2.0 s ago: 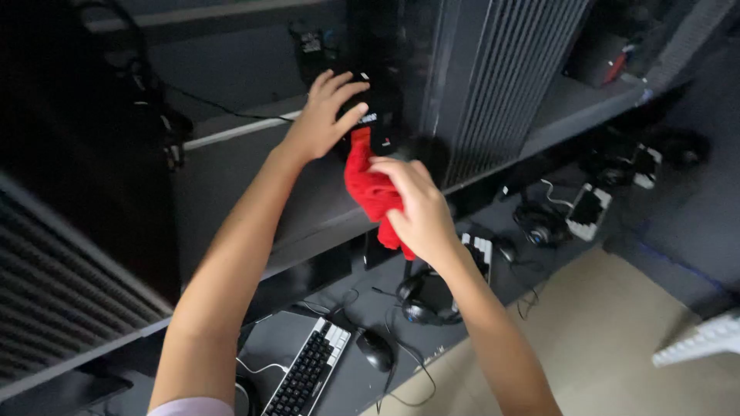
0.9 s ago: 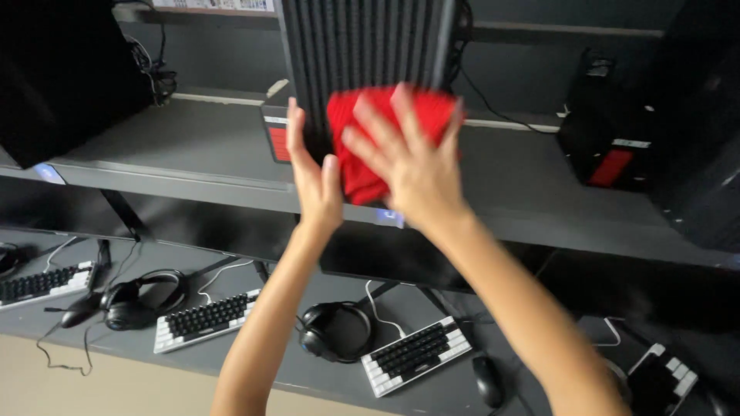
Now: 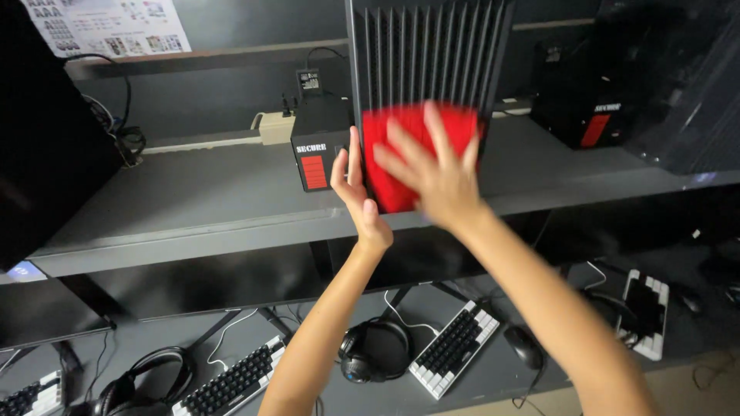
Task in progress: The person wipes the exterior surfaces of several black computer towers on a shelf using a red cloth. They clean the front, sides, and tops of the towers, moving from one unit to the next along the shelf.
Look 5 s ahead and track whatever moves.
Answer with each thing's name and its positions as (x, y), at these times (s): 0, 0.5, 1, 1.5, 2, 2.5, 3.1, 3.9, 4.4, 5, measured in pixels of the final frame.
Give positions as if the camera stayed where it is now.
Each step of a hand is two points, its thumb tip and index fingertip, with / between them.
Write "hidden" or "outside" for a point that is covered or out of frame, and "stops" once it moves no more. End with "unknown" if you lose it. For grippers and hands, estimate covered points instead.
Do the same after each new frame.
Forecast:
red cloth: (416, 153) (370, 8) (422, 193) (436, 189) (451, 186) (491, 131) (543, 58) (432, 5) outside (428, 51)
left hand: (370, 198)/(344, 149) (359, 193)/(344, 143) (378, 192)/(360, 145) (368, 191)/(347, 143) (411, 202)/(395, 158) (436, 192)/(419, 156) (530, 108)/(528, 57) (499, 93)/(501, 53) (496, 105)/(495, 81) (501, 91)/(508, 65)
right hand: (416, 185)/(375, 150) (380, 24)/outside (408, 210)/(409, 179) unknown

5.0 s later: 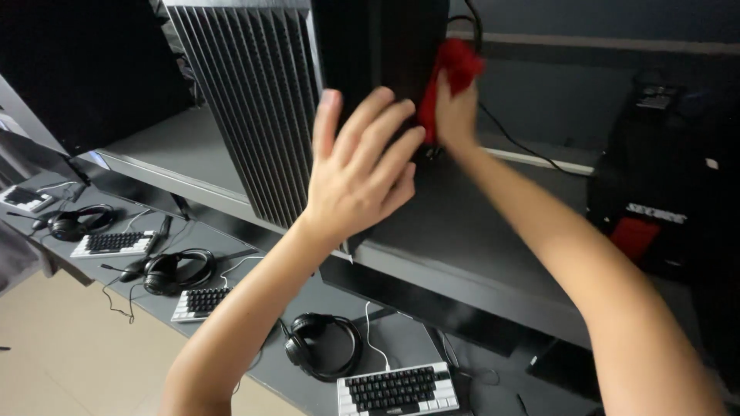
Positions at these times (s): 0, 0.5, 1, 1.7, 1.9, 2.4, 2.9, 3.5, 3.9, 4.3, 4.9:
red cloth: (453, 75) (391, 77) (404, 78) (409, 127) (433, 96) (450, 110) (491, 239) (423, 277) (430, 185) (348, 81) (396, 76)
left hand: (406, 162)/(410, 129) (369, 197)/(339, 126) (342, 221)/(328, 154) (380, 202)/(375, 169) (383, 193)/(389, 174) (381, 190)/(373, 167) (441, 269)/(451, 224) (390, 254)/(391, 205) (384, 164)/(372, 125) (361, 106)/(376, 79) (405, 115)/(393, 55)
right hand: (443, 71)/(452, 58) (363, 124)/(404, 66) (383, 100)/(410, 56) (402, 132)/(418, 103) (423, 100)/(430, 86) (447, 106)/(425, 113) (494, 254)/(472, 216) (475, 254)/(426, 225) (458, 177)/(449, 152) (313, 106)/(334, 77) (414, 71)/(475, 30)

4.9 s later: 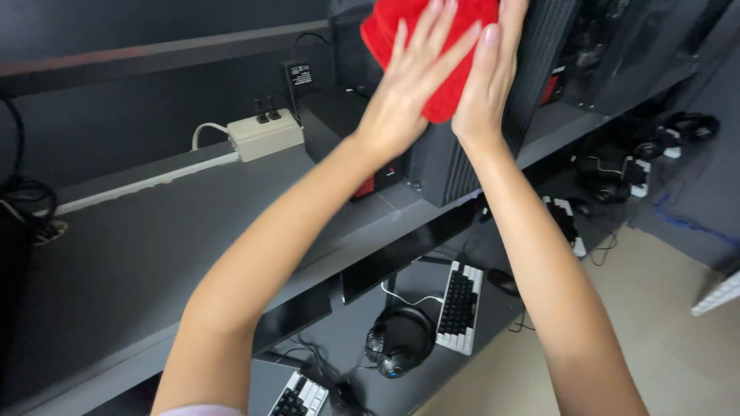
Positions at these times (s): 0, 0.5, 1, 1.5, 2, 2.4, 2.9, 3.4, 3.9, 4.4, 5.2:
red cloth: (430, 40) outside outside (402, 18) (345, 29) (384, 41) (389, 40) (442, 129) (405, 180) (429, 215) (344, 83)
left hand: (428, 77)/(468, 15) outside outside (409, 44)/outside (353, 30)/(331, 16) (393, 75)/(366, 12) (393, 32)/outside (425, 187)/(465, 118) (398, 216)/(419, 171) (421, 211)/(436, 187) (362, 137)/(344, 74)
right hand: (497, 23)/outside (449, 16)/outside (433, 41)/outside (452, 39)/outside (459, 40)/outside (458, 43)/outside (511, 46)/outside (533, 62)/(529, 8) (423, 160)/(420, 131) (421, 241)/(432, 205) (379, 108)/(377, 72)

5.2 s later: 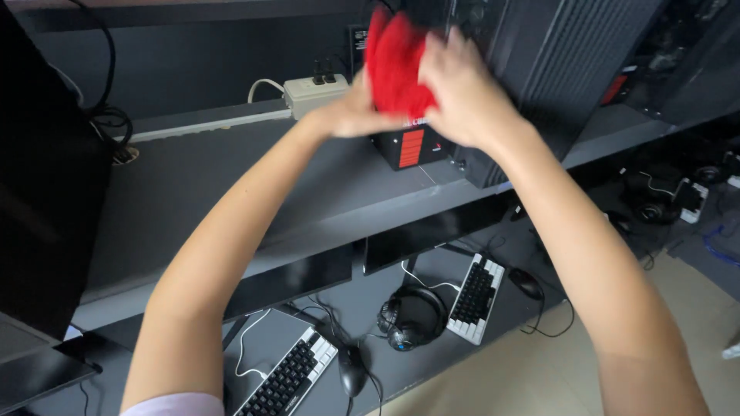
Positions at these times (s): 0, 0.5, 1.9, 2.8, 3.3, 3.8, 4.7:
red cloth: (397, 67) (371, 81) (405, 105) (428, 129) (442, 145) (487, 146) (497, 105)
left hand: (407, 125)/(399, 60) (421, 167)/(373, 102) (381, 169)/(385, 144) (416, 93)/(420, 93) (431, 99)/(432, 96) (442, 102)/(436, 99) (449, 108)/(442, 93)
right hand: (428, 96)/(432, 58) (381, 89)/(382, 74) (408, 146)/(397, 125) (404, 141)/(395, 117) (432, 170)/(426, 159) (499, 178)/(491, 146) (491, 146)/(498, 111)

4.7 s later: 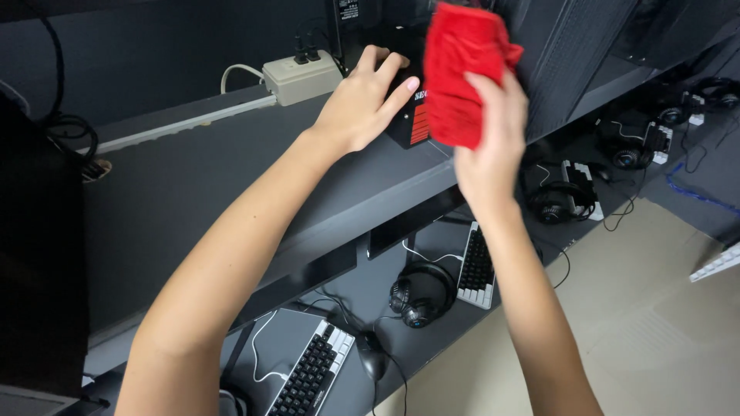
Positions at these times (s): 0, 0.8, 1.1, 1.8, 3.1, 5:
red cloth: (465, 75) (404, 135) (472, 67) (410, 126) (214, 8) hidden
left hand: (411, 83)/(401, 64) (414, 79)/(406, 62) (408, 78)/(403, 60) (401, 72)/(398, 55) outside (102, 128)/(52, 59)
right hand: (461, 122)/(467, 83) (422, 169)/(420, 124) (458, 122)/(473, 69) (407, 141)/(417, 108) (170, 83)/(189, 38) unknown

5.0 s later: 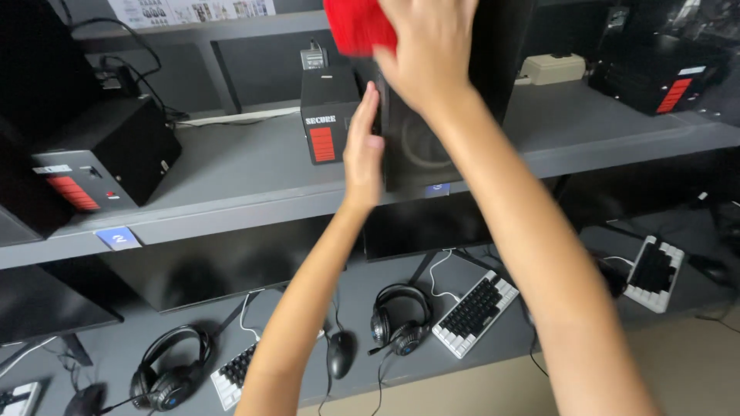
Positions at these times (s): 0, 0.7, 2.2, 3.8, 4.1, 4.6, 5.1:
red cloth: hidden (460, 152) (397, 1) (340, 6) outside (364, 76) (392, 5)
left hand: (379, 137)/(365, 93) (391, 135)/(372, 90) (432, 12)/outside (421, 26)/(419, 9) (420, 23)/(420, 7) (423, 13)/(432, 1) (460, 28)/outside

